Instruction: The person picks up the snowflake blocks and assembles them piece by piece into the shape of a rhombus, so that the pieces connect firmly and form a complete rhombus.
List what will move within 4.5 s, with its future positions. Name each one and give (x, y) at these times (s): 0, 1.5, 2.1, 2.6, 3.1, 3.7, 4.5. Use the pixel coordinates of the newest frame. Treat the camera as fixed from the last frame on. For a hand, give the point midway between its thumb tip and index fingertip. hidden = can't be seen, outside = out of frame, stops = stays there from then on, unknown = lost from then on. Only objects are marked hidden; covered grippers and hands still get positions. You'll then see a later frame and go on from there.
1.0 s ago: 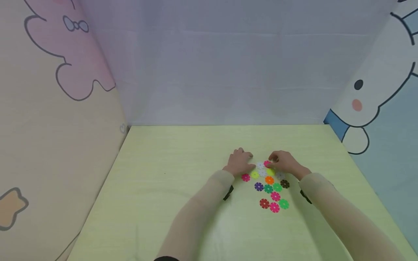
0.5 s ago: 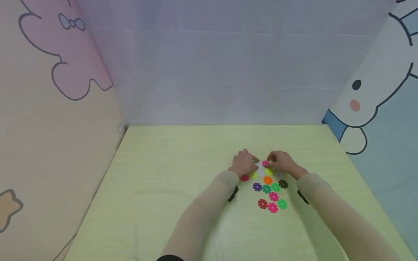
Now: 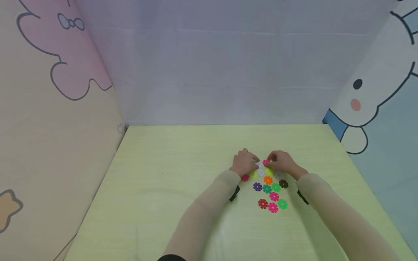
white snowflake block: (260, 165) (251, 161) (237, 159) (229, 162) (225, 164) stops
pink snowflake block: (266, 163) (268, 161) (265, 160) (252, 160) (238, 164) (232, 166) (231, 166)
left hand: (259, 164) (249, 159) (235, 158) (227, 161) (223, 164) stops
right hand: (266, 162) (267, 160) (264, 158) (252, 159) (238, 165) (232, 167) (230, 167)

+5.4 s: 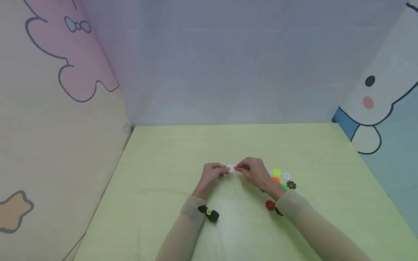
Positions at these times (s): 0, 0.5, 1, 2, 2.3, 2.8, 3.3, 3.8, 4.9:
right hand: (235, 170) (234, 169) (235, 167) (234, 167) (243, 163) (266, 166) (273, 170) stops

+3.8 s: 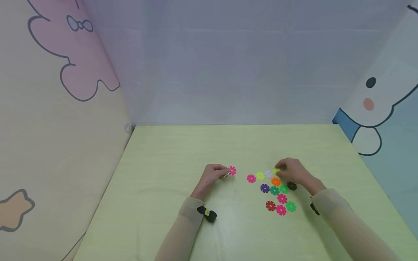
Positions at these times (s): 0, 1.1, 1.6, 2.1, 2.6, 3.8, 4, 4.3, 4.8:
yellow snowflake block: (277, 173) (276, 170) (269, 166) (251, 167) (241, 168) (237, 168) stops
right hand: (275, 170) (274, 170) (269, 165) (251, 166) (241, 168) (237, 169) stops

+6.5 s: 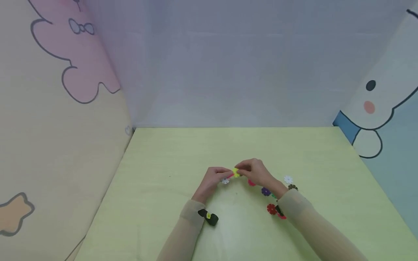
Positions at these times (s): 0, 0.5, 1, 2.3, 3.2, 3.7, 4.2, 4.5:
white snowflake block: (289, 180) (289, 180) (289, 180) (288, 179) (286, 173) (272, 168) (253, 168) (246, 169)
right hand: (235, 171) (233, 172) (244, 169) (287, 179) (286, 172) (271, 167) (252, 166) (246, 168)

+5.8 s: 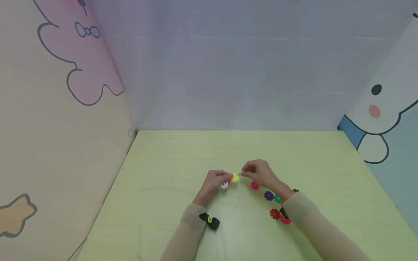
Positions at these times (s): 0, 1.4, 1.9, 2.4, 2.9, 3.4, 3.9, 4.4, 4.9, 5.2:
white snowflake block: (224, 185) (224, 185) (225, 188) (225, 192) (226, 194) (225, 193) stops
right hand: (240, 174) (238, 173) (238, 173) (236, 173) (238, 173) (245, 173) (257, 171) (260, 180) stops

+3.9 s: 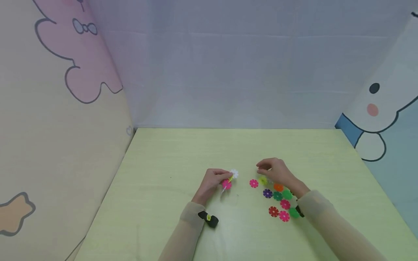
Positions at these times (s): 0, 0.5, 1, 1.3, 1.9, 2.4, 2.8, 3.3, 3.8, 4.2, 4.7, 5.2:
yellow snowflake block: (263, 181) (263, 180) (262, 179) (261, 177) (259, 175) (255, 173) (250, 172) (244, 174) (242, 174) stops
right hand: (256, 169) (259, 178) (259, 178) (258, 177) (258, 175) (254, 172) (250, 172) (245, 175) (242, 175) stops

